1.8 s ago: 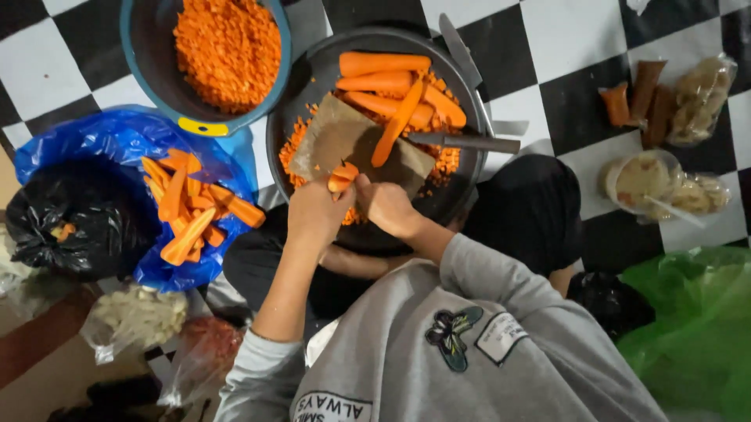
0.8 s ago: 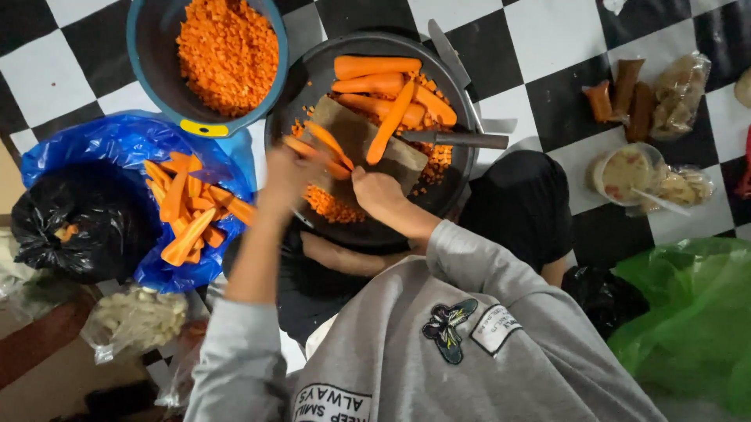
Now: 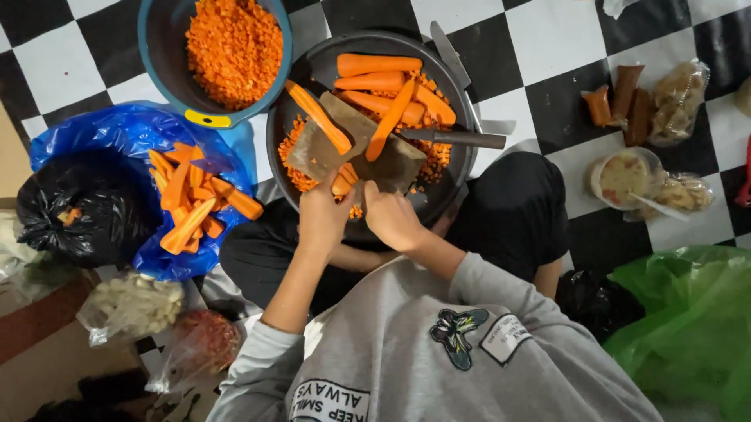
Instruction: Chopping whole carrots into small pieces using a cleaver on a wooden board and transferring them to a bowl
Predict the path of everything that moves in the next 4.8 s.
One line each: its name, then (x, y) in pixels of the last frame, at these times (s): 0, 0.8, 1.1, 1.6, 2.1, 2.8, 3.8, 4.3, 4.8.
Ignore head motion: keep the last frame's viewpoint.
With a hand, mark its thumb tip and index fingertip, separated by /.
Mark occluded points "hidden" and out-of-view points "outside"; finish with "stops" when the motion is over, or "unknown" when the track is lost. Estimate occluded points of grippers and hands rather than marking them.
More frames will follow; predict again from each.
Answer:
small kitchen knife: (361, 184) (361, 189) (361, 190) (360, 187) hidden hidden (353, 176) (363, 181) (362, 208)
peeled carrot: (344, 181) (345, 180) (346, 179) (346, 181) (344, 178) (343, 176) (307, 148) (326, 189) (336, 213)
left hand: (350, 189)/(335, 172) (348, 204)/(342, 183) (344, 203)/(335, 206) (343, 201)/(336, 195) (347, 197)/(329, 186) (350, 185)/(333, 182) (272, 124)/(272, 126) (320, 178)/(318, 176) (332, 200)/(334, 198)
right hand: (373, 202)/(374, 196) (359, 210)/(365, 216) (357, 207)/(364, 213) (364, 199)/(367, 202) (360, 199)/(368, 207) (359, 200)/(364, 196) (364, 185)/(367, 183) (374, 200)/(376, 197) (372, 215)/(375, 216)

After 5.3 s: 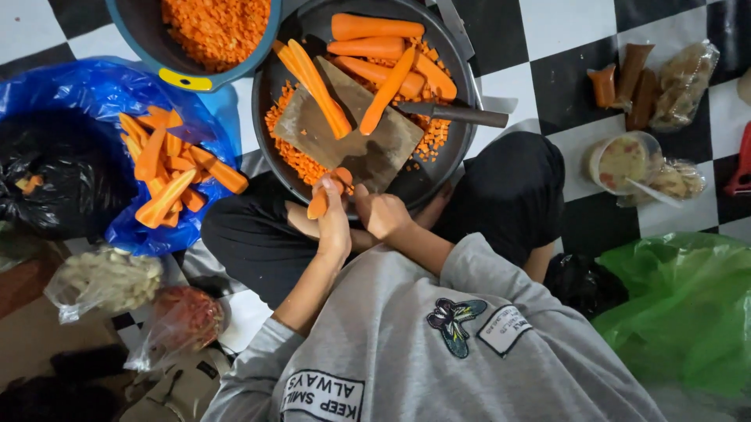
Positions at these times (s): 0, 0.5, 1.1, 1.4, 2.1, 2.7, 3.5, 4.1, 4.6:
small kitchen knife: (353, 190) (353, 180) (357, 167) (350, 173) (352, 183) (352, 175) (353, 171) (354, 167) (355, 161)
peeled carrot: (329, 193) (320, 188) (325, 178) (333, 173) (339, 166) (343, 165) (339, 168) (341, 168) (304, 120)
left hand: (330, 176)/(335, 172) (310, 175)/(310, 182) (308, 154)/(324, 153) (305, 149)/(323, 146) (311, 164)/(331, 159) (327, 156)/(322, 156) (323, 162)/(324, 156) (326, 164)/(338, 158) (309, 106)/(295, 102)
right hand: (364, 203)/(366, 202) (363, 192)/(366, 194) (367, 180)/(371, 184) (356, 188)/(359, 193) (352, 198)/(354, 194) (365, 192)/(367, 191) (362, 188)/(362, 189) (362, 183)/(364, 178) (362, 176)/(366, 176)

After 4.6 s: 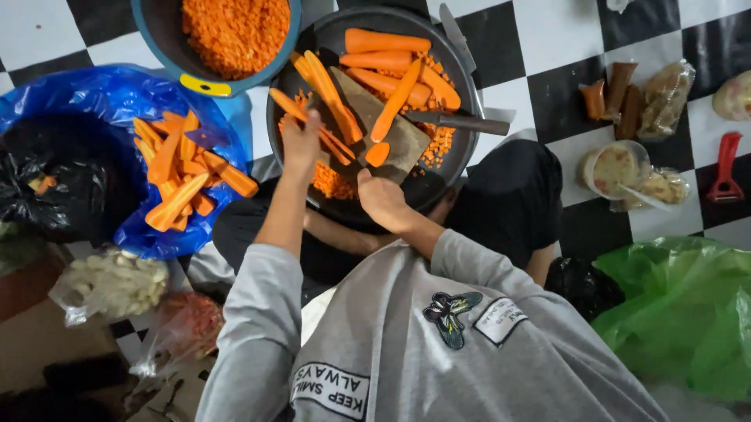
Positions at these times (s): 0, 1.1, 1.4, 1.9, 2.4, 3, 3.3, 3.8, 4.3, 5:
small kitchen knife: (357, 168) (366, 128) (382, 109) (373, 108) (365, 143) (355, 143) (344, 145) (356, 149) (358, 151) (363, 167)
peeled carrot: (312, 125) (174, 160) (170, 189) stops
thin carrot slice: (326, 97) (153, 160) (185, 216) (180, 228) stops
thin carrot slice: (333, 95) (160, 156) (162, 159) (128, 154) stops
small carrot end piece: (377, 154) (377, 154) (364, 160) (345, 169) (342, 152) (341, 146) stops
long tapered carrot half: (397, 100) (397, 100) (387, 112) (388, 107) (397, 113) stops
left hand: (315, 114)/(300, 110) (193, 172)/(178, 152) (167, 182)/(162, 181) (338, 170)/(328, 140) (342, 156)/(335, 153) (337, 150)/(330, 135) (332, 148)/(335, 141) (335, 152)/(333, 143) (333, 151)/(334, 151) (338, 146)/(331, 157)
right hand: (364, 181)/(367, 182) (370, 156)/(377, 136) (377, 132)/(388, 119) (371, 125)/(385, 116) (368, 157)/(377, 148) (361, 156)/(369, 156) (358, 158)/(358, 146) (370, 179)/(371, 166) (372, 179)/(374, 169) (376, 189)/(376, 177)

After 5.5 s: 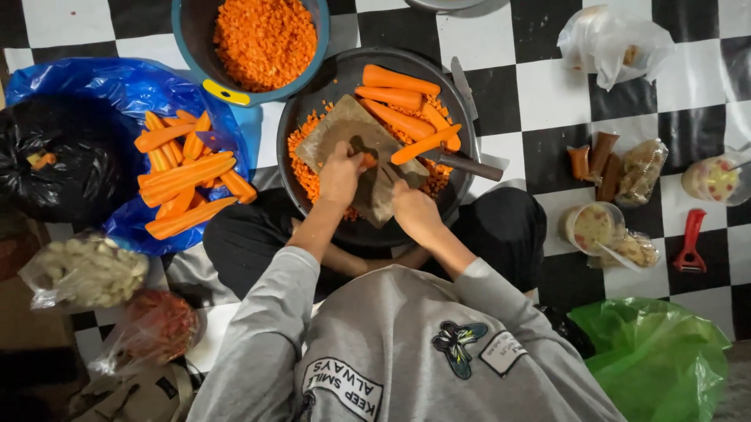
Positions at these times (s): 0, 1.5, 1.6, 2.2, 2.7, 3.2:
small kitchen knife: (388, 173) (372, 165) (380, 172) (372, 164) (395, 190) hidden
left hand: (364, 167)/(361, 156) (359, 164)/(360, 161) (361, 165)/(358, 160) (352, 165)/(356, 167) (386, 165)/(378, 143) (326, 187)/(322, 180)
right hand: (401, 197)/(405, 191) (381, 185)/(381, 182) (388, 193)/(389, 186) (379, 183)/(380, 180) (404, 208)/(408, 204) (406, 168)/(409, 150)

